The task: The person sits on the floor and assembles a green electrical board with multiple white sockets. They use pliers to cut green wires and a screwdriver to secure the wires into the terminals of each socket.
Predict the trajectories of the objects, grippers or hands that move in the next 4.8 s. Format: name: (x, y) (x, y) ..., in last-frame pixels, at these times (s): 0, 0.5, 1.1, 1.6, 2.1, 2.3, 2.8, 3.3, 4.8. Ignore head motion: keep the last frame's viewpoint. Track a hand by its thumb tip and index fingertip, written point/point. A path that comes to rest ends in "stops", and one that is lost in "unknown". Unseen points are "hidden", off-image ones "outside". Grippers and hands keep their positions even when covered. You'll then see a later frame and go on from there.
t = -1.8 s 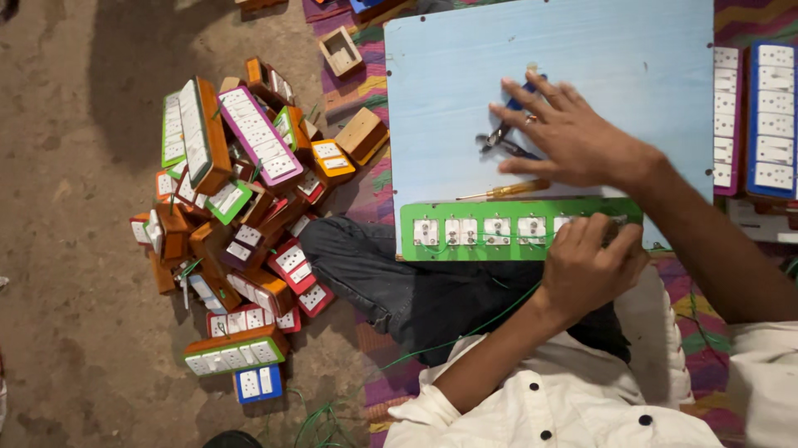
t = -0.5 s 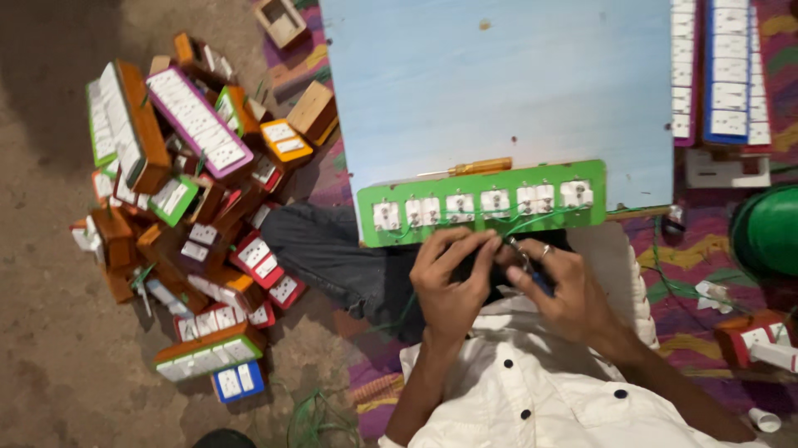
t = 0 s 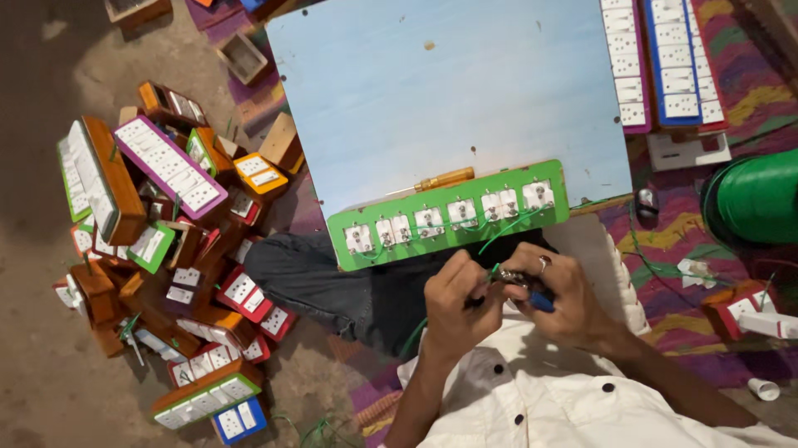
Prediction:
blue-handled pliers: (524, 286) (595, 253) (568, 245) (605, 232) (452, 138) stops
yellow-handled screwdriver: (430, 184) (430, 184) (430, 184) (430, 184) (430, 184) (456, 186) (504, 224) (500, 246) (534, 248)
long green wire: (418, 330) (416, 313) (428, 313) (452, 300) (406, 311) (401, 315) (398, 314) (395, 313) (402, 319)
left hand: (506, 268)/(481, 281) (503, 244)/(479, 270) (544, 219)/(523, 212) (583, 226)/(538, 233) (497, 239)/(470, 248) (485, 234)/(466, 241) (479, 232)/(458, 230) (478, 233)/(465, 230) (455, 252)/(453, 236)
right hand: (517, 285)/(515, 266) (572, 252)/(582, 229) (576, 253)/(567, 211) (605, 256)/(593, 230) (468, 176)/(463, 153) (464, 181)/(468, 170) (517, 251)/(530, 238) (506, 278)/(504, 269) (496, 229)/(499, 220)

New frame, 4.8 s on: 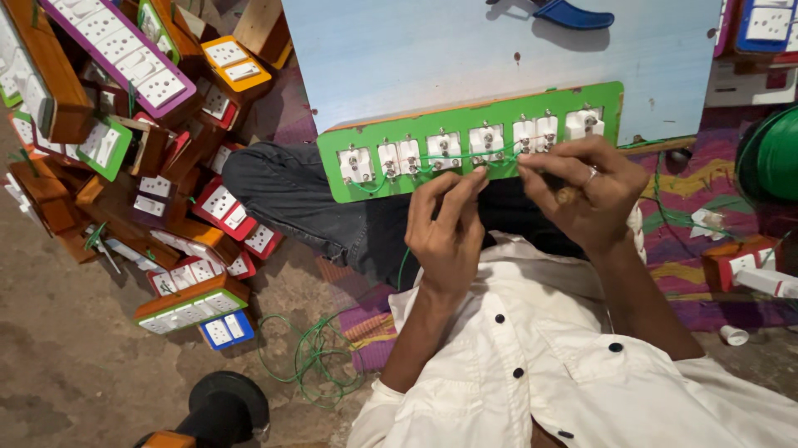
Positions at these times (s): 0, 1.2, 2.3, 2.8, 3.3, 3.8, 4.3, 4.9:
blue-handled pliers: (551, 10) (551, 10) (551, 10) (551, 10) (551, 10) (551, 10) (551, 10) outside
yellow-handled screwdriver: (566, 193) (559, 169) (542, 179) (530, 184) (538, 186) (544, 205) (595, 181) (460, 111)
long green wire: (404, 261) (397, 264) (399, 253) (399, 253) (399, 250) (400, 250) (404, 257) (371, 267)
left hand: (473, 189)/(476, 171) (493, 166)/(484, 151) (514, 174)/(503, 157) (511, 176)/(503, 156) (512, 168)/(504, 148) (513, 179)/(504, 145) (527, 180)/(492, 153) (453, 188)/(449, 171)
right hand: (523, 166)/(531, 155) (526, 174)/(542, 138) (589, 184)/(583, 197) (549, 203)/(538, 214) (536, 211)/(544, 194) (565, 201)/(544, 192) (607, 140)/(641, 119) (584, 20)/outside

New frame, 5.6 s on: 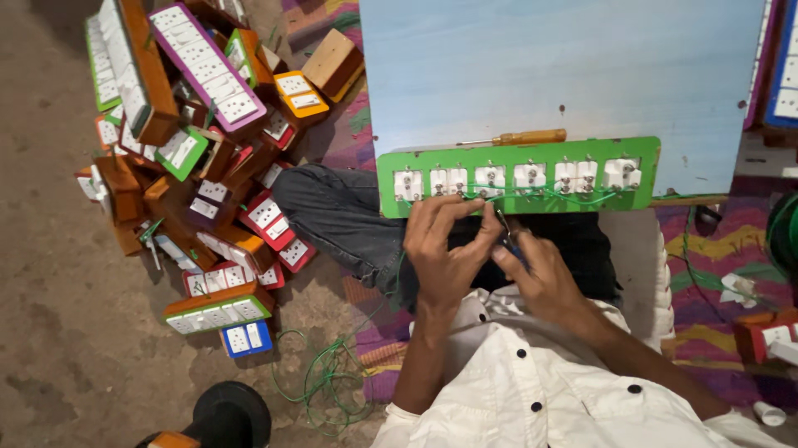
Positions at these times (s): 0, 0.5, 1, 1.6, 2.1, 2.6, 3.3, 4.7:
blue-handled pliers: (511, 243) (532, 257) (560, 278) (591, 225) (605, 230) (615, 223) (560, 62) (560, 62)
yellow-handled screwdriver: (515, 138) (515, 138) (515, 138) (515, 138) (515, 138) (515, 138) (519, 140) (622, 181)
long green wire: (400, 274) (400, 311) (404, 328) (420, 293) (428, 288) (447, 284) (422, 286) (417, 276)
left hand: (486, 207)/(474, 204) (498, 226)/(493, 216) (521, 253)/(483, 275) (514, 206)/(511, 202) (535, 191)/(530, 185) (590, 206)/(545, 200) (508, 202)/(485, 205) (512, 193)/(493, 197)
right hand: (499, 252)/(502, 249) (513, 266)/(518, 227) (529, 277)/(537, 264) (569, 233)/(598, 192) (582, 244)/(597, 170) (596, 235)/(606, 192) (535, 144)/(525, 118) (573, 188)/(580, 155)

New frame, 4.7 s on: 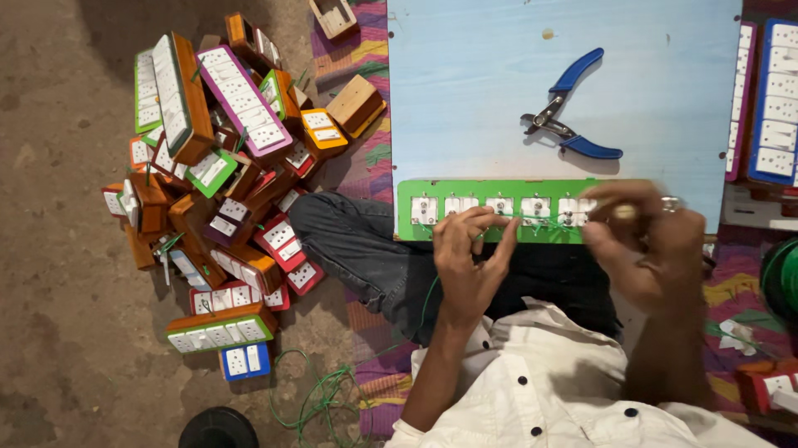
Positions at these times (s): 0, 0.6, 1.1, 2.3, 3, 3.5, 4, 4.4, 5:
yellow-handled screwdriver: (617, 214) (559, 255) (551, 253) (556, 254) (552, 252) (549, 250) (585, 215) (560, 223) (547, 240)
long green wire: (426, 299) (427, 311) (431, 312) (434, 316) (427, 312) (426, 305) (437, 301) stops
left hand: (517, 224)/(499, 227) (471, 244)/(473, 239) (492, 239)/(489, 228) (487, 253)/(501, 219) (496, 253)/(500, 222) (495, 237)/(501, 217) (518, 227)/(504, 211) (512, 230)/(506, 217) (504, 243)/(515, 209)
right hand: (573, 221)/(580, 192) (526, 228)/(533, 222) (516, 232)/(525, 221) (519, 226)/(530, 217) (521, 223)/(528, 215) (521, 225)/(523, 213) (573, 229)/(612, 207) (544, 228)/(571, 212) (516, 252)/(521, 242)

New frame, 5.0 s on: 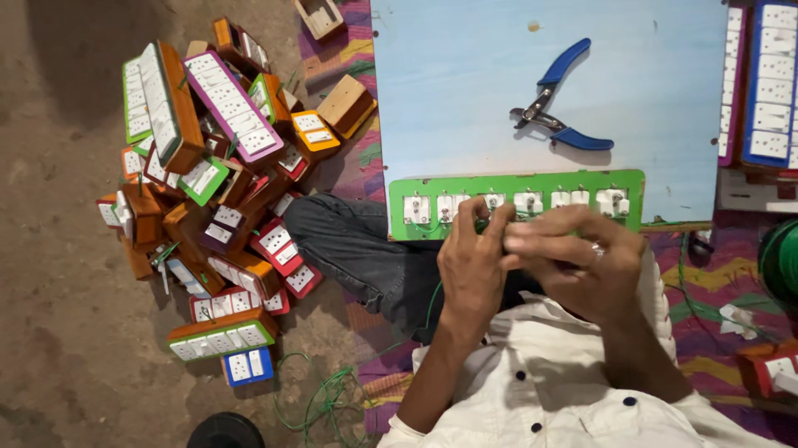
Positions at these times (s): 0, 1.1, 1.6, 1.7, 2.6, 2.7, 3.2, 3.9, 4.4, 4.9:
blue-handled pliers: (546, 109) (546, 109) (546, 109) (546, 109) (546, 109) (546, 109) (749, 111) (436, 260) (452, 278) (465, 302)
yellow-handled screwdriver: (536, 236) hidden hidden hidden (487, 170) stops
long green wire: (431, 302) (429, 315) (428, 304) (428, 308) (432, 337) (420, 352) (329, 380) (314, 388) (316, 394) (328, 380)
left hand: (499, 241)/(508, 207) (509, 239)/(499, 234) (509, 243)/(511, 228) (503, 237)/(513, 227) (485, 265)/(473, 247) (478, 271)/(461, 253) (419, 227)/(420, 205) (404, 235)/(385, 233) (418, 254)/(391, 254) (451, 294)/(410, 315)
right hand: (509, 249)/(512, 239) (510, 254)/(499, 233) (506, 266)/(519, 244) (504, 267)/(522, 241) (517, 173)/(523, 126) (524, 167)/(524, 96) (741, 116)/(651, 141) (436, 277)/(430, 268) (443, 292)/(446, 256) (454, 309)/(467, 289)

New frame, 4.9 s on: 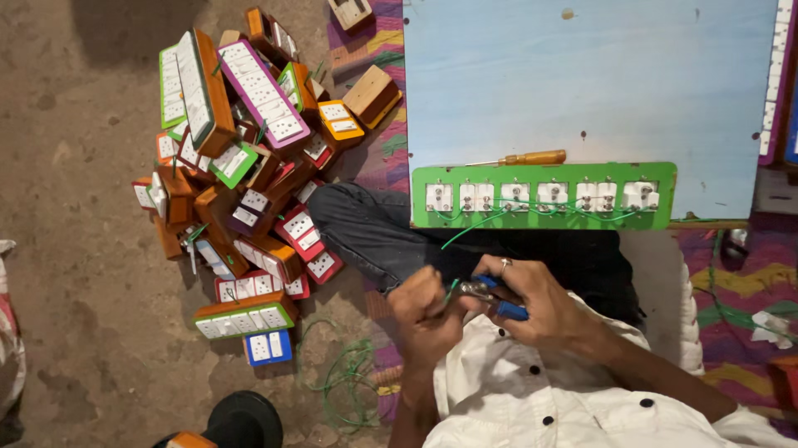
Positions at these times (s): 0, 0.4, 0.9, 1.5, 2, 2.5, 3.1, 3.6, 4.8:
blue-handled pliers: (490, 295) (532, 258) (555, 239) (584, 224) (541, 62) stops
yellow-handled screwdriver: (517, 159) (517, 159) (517, 159) (517, 159) (545, 157) (520, 165) (493, 221) (572, 224) (521, 231)
green socket board: (542, 197) (542, 197) (542, 197) (542, 197) (551, 193) (575, 191) (570, 195) stops
long green wire: (352, 365) (352, 360) (363, 332) (362, 329) (354, 326) (355, 323) (350, 327) (345, 331) (352, 322)
left hand: (476, 287)/(433, 306) (457, 240)/(444, 234) (517, 215)/(474, 220) (524, 238)/(479, 233) (456, 208)/(439, 207) (488, 210)/(468, 199) (482, 215)/(464, 212) (488, 191)/(461, 202) (458, 220)/(453, 213)
right hand: (477, 302)/(491, 283) (514, 260)/(535, 229) (541, 257)/(553, 207) (554, 233)/(569, 209) (555, 156)/(558, 153) (509, 182)/(518, 135) (491, 251)/(469, 238) (533, 236)/(534, 215) (491, 215)/(496, 199)

